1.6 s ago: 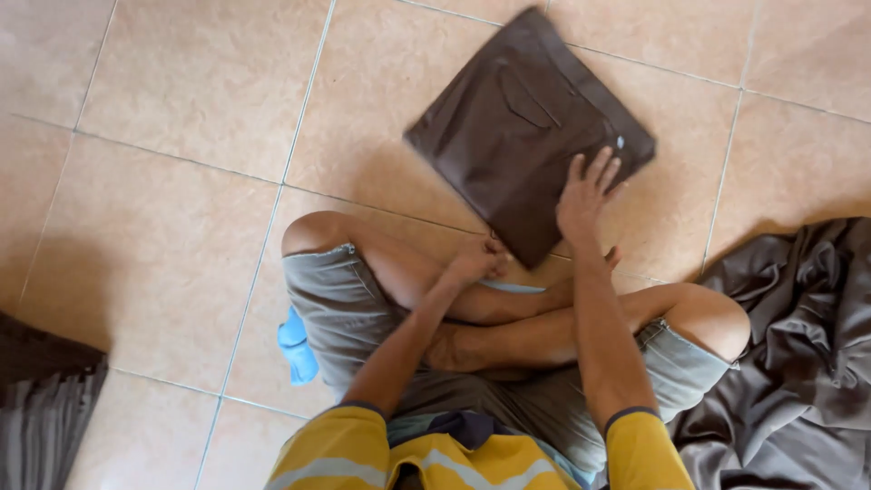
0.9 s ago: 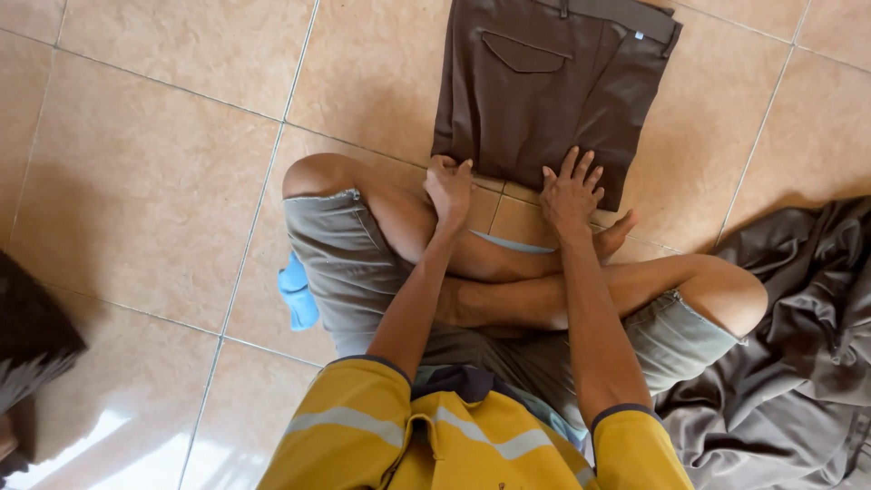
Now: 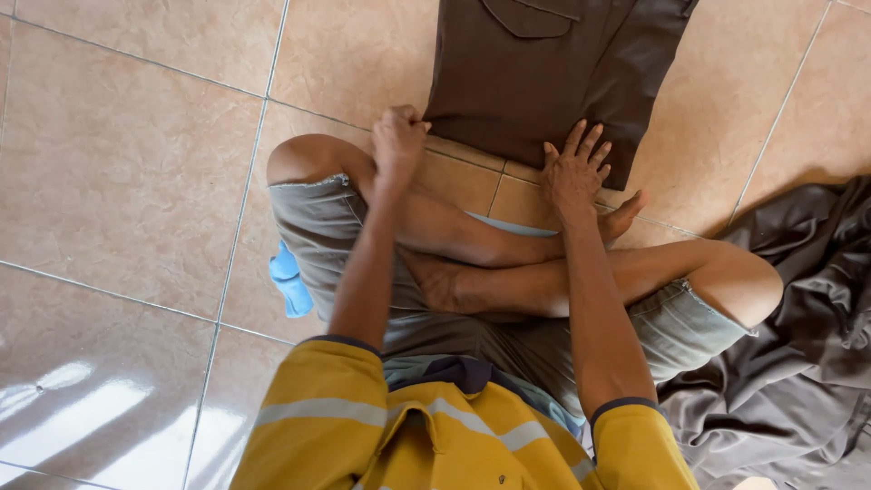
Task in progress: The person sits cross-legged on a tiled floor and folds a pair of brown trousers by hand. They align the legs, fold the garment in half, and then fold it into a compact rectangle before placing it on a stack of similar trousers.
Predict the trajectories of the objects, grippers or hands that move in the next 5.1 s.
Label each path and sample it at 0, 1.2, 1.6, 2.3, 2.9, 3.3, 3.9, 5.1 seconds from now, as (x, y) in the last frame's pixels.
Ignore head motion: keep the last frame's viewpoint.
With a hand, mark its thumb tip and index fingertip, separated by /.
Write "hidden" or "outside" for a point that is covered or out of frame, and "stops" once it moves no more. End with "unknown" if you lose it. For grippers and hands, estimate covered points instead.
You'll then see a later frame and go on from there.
folded brown trousers: (551, 61) (510, 57) (470, 52) (504, 58) (528, 61) (513, 66) (522, 71) (525, 72)
left hand: (423, 127)/(411, 119) (368, 80)/(354, 80) (389, 103)/(353, 89) (466, 101)/(424, 63) (468, 98)/(442, 37) (477, 122)/(439, 62) (486, 153)/(446, 86) (484, 156)/(448, 87)
right hand: (548, 144)/(585, 122) (545, 168)/(557, 165) (592, 87)/(619, 68) (610, 120)/(622, 127) (547, 120)/(593, 86) (546, 124)/(587, 95) (554, 127)/(595, 101) (554, 127)/(595, 102)

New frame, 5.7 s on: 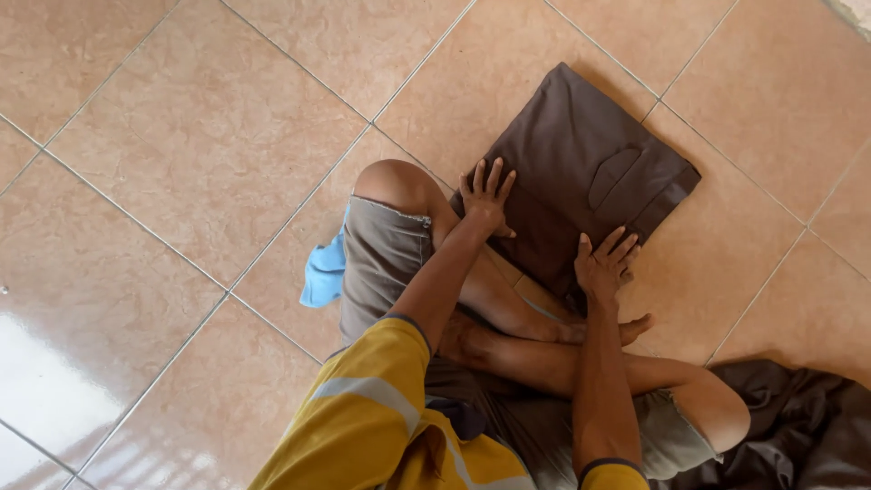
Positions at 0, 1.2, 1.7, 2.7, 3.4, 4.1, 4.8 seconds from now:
folded brown trousers: (578, 180) (581, 182) (577, 185) (577, 184) (449, 120) (163, 130) (184, 122)
left hand: (520, 234)/(515, 169) (495, 163)/(474, 145) (499, 167)/(476, 150) (498, 164)/(474, 145) (355, 95)/(339, 103) (194, 207)/(138, 213) (225, 210)/(181, 205)
right hand: (586, 235)/(623, 228) (612, 240)/(630, 257) (615, 240)/(629, 256) (611, 236)/(626, 253) (587, 108)/(595, 114) (291, 117)/(277, 75) (312, 141)/(304, 101)

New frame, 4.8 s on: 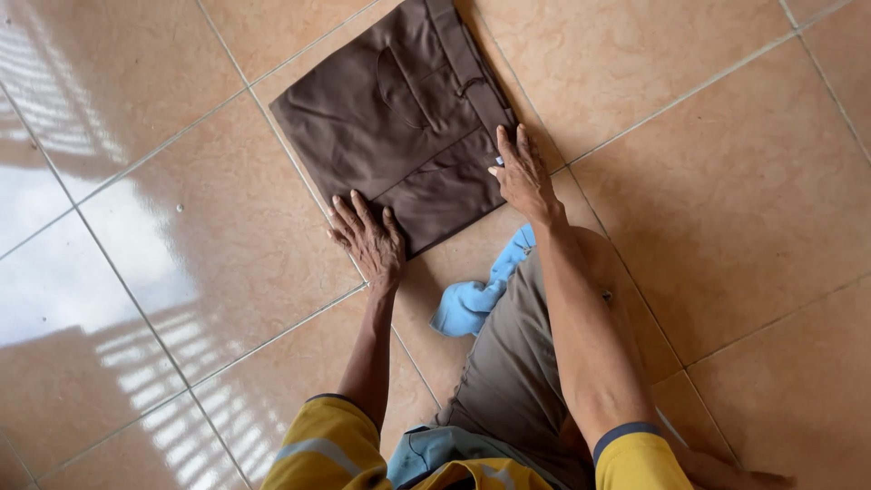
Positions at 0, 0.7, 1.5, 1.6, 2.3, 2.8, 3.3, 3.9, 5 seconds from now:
folded brown trousers: (397, 125) (450, 175) stops
brown trousers with pink label: hidden hidden outside outside outside outside outside (769, 389) (770, 368)
left hand: (389, 211)/(353, 194) (628, 267)/(627, 223) outside outside outside outside outside (728, 341)/(696, 312) (706, 272)/(696, 236)
right hand: (495, 169)/(505, 127) (831, 389)/outside outside outside outside outside outside (738, 428)/(812, 448) (673, 393)/(677, 403)

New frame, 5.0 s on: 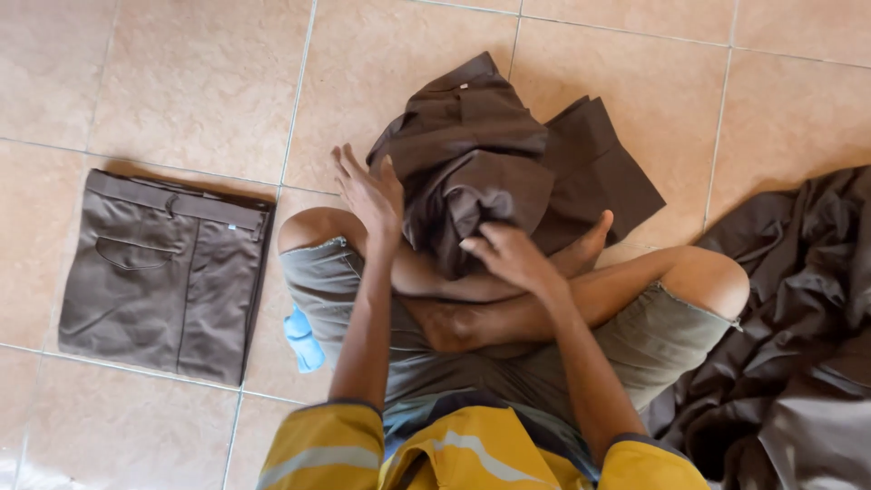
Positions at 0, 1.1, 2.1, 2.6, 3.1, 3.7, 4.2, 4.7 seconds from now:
brown trousers with pink label: (483, 170) (406, 115) (458, 157) (434, 148) (454, 157) (469, 150) (468, 151) (439, 160)
left hand: (390, 159)/(351, 148) (425, 118)/(386, 74) (371, 94)/(353, 83) (437, 193)/(417, 154) (470, 212)/(446, 180) (469, 192)/(468, 190) (502, 210)/(482, 159) (392, 152)/(391, 155)
right hand: (465, 245)/(485, 247) (473, 227)/(484, 196) (570, 188)/(590, 173) (480, 201)/(522, 179) (514, 190)/(518, 203) (533, 193)/(520, 186) (516, 203)/(512, 208) (538, 203)/(537, 216)

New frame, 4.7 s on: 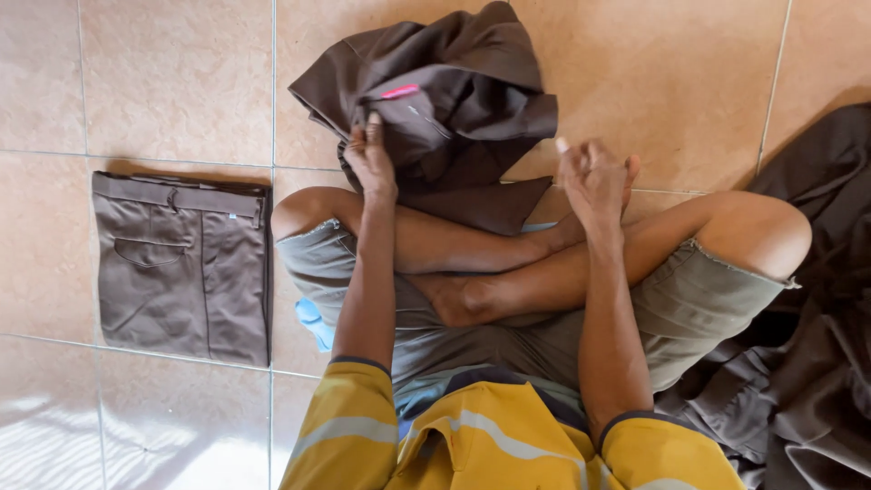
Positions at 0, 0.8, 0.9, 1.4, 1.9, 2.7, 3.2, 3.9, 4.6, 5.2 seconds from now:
brown trousers with pink label: (435, 116) (439, 106) (442, 107) (437, 105) (440, 109) (462, 106) (455, 111) (493, 109) (460, 106) (417, 111)
left hand: (382, 113)/(383, 116) (370, 73)/(360, 54) (381, 72)/(371, 51) (376, 111)/(383, 120) (382, 122)/(389, 131) (447, 115)/(452, 128) (492, 69)/(492, 52) (548, 83)/(565, 75) (443, 62)/(430, 40) (266, 131)/(261, 139)
right hand: (546, 157)/(547, 172) (528, 163)/(553, 177) (549, 147)/(575, 169) (506, 195)/(504, 205) (544, 117)/(547, 116) (545, 153)/(543, 146) (582, 111)/(599, 65) (579, 116)/(575, 107) (466, 194)/(451, 179) (485, 178)/(475, 160)

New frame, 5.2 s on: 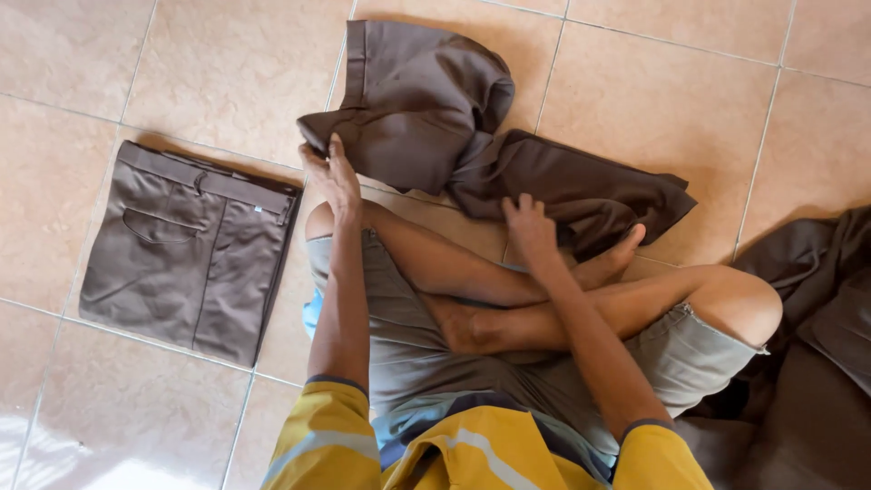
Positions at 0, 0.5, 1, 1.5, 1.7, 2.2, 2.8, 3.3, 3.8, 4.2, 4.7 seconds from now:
brown trousers with pink label: (470, 150) (524, 154) (546, 166) (554, 167) (551, 158) (571, 157) (537, 161) (499, 143) (494, 129) (480, 129) (478, 131)
left hand: (333, 137)/(324, 144) (322, 140)/(312, 143) (321, 142)/(303, 148) (310, 151)/(296, 151) (312, 149)/(304, 160) (482, 159)/(447, 120) (424, 109)/(435, 92) (346, 80)/(352, 67) (320, 170)/(326, 160) (442, 183)/(449, 159) (445, 186)/(446, 183)
right hand: (513, 219)/(507, 202) (558, 229)/(558, 172) (588, 214)/(587, 217) (579, 214)/(581, 202) (624, 185)/(615, 178) (602, 177)/(604, 178) (622, 184)/(622, 182) (678, 155)/(676, 131) (624, 193)/(616, 191) (626, 192)/(642, 188) (649, 186)/(658, 193)

